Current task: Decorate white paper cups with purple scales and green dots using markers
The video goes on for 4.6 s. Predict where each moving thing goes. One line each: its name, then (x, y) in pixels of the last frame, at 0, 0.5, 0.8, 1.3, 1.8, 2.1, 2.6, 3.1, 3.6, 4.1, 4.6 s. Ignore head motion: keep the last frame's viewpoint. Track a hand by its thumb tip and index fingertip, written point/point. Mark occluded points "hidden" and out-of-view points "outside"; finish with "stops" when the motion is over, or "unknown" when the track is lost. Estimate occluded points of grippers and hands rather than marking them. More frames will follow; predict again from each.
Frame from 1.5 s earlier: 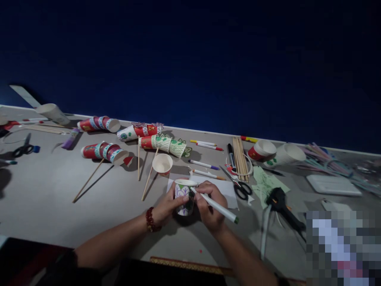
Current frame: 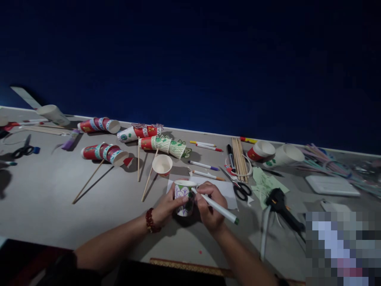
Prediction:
white marker with green tip: (215, 206) (215, 206) (220, 205) (223, 196) (217, 203) (214, 204) (212, 204) (216, 202) stops
left hand: (187, 198)/(188, 183) (187, 197)/(187, 183) (186, 196)/(188, 182) (178, 185)/(186, 184) (183, 190)/(187, 186) stops
right hand: (199, 194)/(197, 194) (198, 194)/(196, 194) (203, 191)/(200, 192) (211, 184)/(207, 184) (200, 192)/(197, 192) (198, 192)/(196, 192) (198, 193)/(195, 192) (201, 190)/(198, 190) stops

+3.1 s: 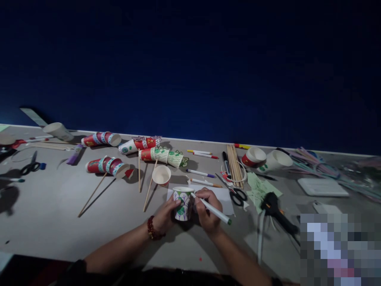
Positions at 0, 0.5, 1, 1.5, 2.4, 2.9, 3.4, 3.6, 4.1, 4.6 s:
left hand: (182, 200)/(186, 189) (181, 200)/(185, 189) (181, 199)/(185, 192) (181, 199)/(184, 190) (174, 193)/(187, 195) (176, 197)/(186, 198) (177, 198)/(187, 200) (177, 198)/(187, 201) (177, 198)/(187, 200) (173, 195)/(185, 196)

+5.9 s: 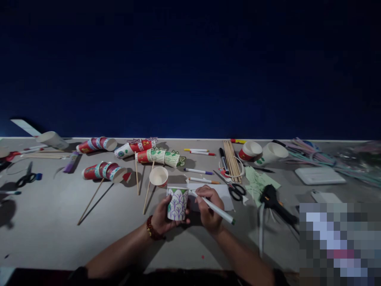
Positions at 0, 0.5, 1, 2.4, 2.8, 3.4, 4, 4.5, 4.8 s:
white marker with green tip: (214, 207) (213, 207) (210, 207) (214, 202) (210, 205) (208, 205) (207, 205) (220, 202) (218, 200)
left hand: (170, 195)/(185, 197) (168, 191)/(185, 195) (168, 191)/(183, 196) (167, 187)/(182, 192) (169, 188)/(180, 195) (169, 189)/(181, 197) (169, 190)/(181, 198) (168, 189)/(183, 193) (171, 190)/(185, 192)
right hand: (199, 196)/(197, 197) (199, 197)/(197, 197) (195, 197)/(194, 198) (200, 193)/(198, 195) (196, 196)/(194, 196) (194, 196)/(192, 198) (193, 196)/(193, 197) (206, 189)/(203, 187) (209, 184)/(204, 179)

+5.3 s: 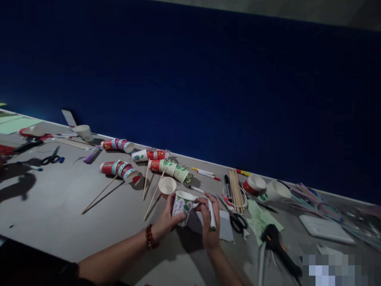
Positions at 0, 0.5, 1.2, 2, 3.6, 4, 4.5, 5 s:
paper cup with purple scales: (183, 208) (184, 205) (195, 205) (184, 209) (186, 206) (185, 207) (192, 206) (196, 192)
white marker with green tip: (211, 213) (200, 214) (202, 213) (205, 212) (204, 212) (211, 213) (205, 213) (209, 198)
left hand: (183, 215)/(180, 192) (183, 216)/(178, 192) (182, 212)/(185, 200) (183, 215)/(184, 200) (181, 209)/(183, 199) (184, 214)/(184, 196) (189, 221)/(189, 198) (170, 194)/(172, 174)
right hand: (203, 204)/(203, 196) (187, 211)/(195, 195) (204, 200)/(195, 194) (196, 204)/(195, 195) (192, 206)/(195, 193) (205, 203)/(203, 195) (190, 215)/(200, 191) (195, 193)/(205, 180)

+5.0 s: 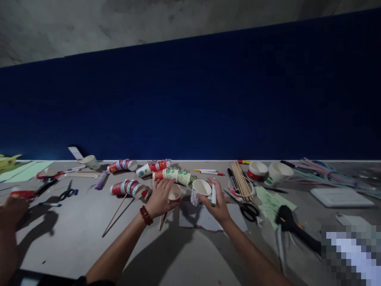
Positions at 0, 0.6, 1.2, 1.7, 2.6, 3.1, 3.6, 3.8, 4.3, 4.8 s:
paper cup with purple scales: (200, 192) (182, 192) (182, 188) stops
white marker with green tip: (214, 195) (189, 199) (221, 210) (221, 216) (233, 197) (231, 193) (241, 201) (237, 200) (218, 217) (211, 215)
left hand: (178, 200)/(176, 180) (170, 198)/(169, 184) (200, 246)/(205, 219) (207, 241)/(213, 219) (209, 238)/(213, 238) (201, 179)/(200, 180) (210, 180)/(209, 174) (213, 177)/(212, 172) (201, 184)/(199, 184) (198, 190)/(198, 190)
right hand: (199, 193)/(207, 179) (180, 197)/(184, 182) (211, 204)/(208, 195) (217, 210)/(210, 200) (234, 201)/(226, 188) (231, 190)/(236, 175) (240, 197)/(248, 180) (238, 197)/(245, 181) (221, 217)/(223, 194) (212, 211)/(212, 190)

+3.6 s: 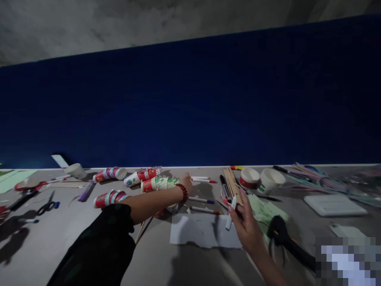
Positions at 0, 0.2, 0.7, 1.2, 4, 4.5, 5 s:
white marker with green tip: (231, 213) (228, 212) (205, 233) (197, 232) (204, 185) stops
green marker cap: hidden hidden (189, 199) (189, 207) (197, 182) stops
white paper cup with green logo: (266, 181) (266, 181) (266, 181) (266, 181) (266, 181) (270, 179) (222, 188)
left hand: (202, 188)/(201, 181) (205, 184)/(203, 179) (187, 196)/(186, 196) (185, 203)/(185, 202) unknown
right hand: (230, 208)/(239, 189) (228, 207)/(235, 189) (208, 233)/(212, 206) (199, 226)/(201, 201) (270, 179)/(274, 180) (277, 176)/(279, 176) (237, 187)/(237, 188)

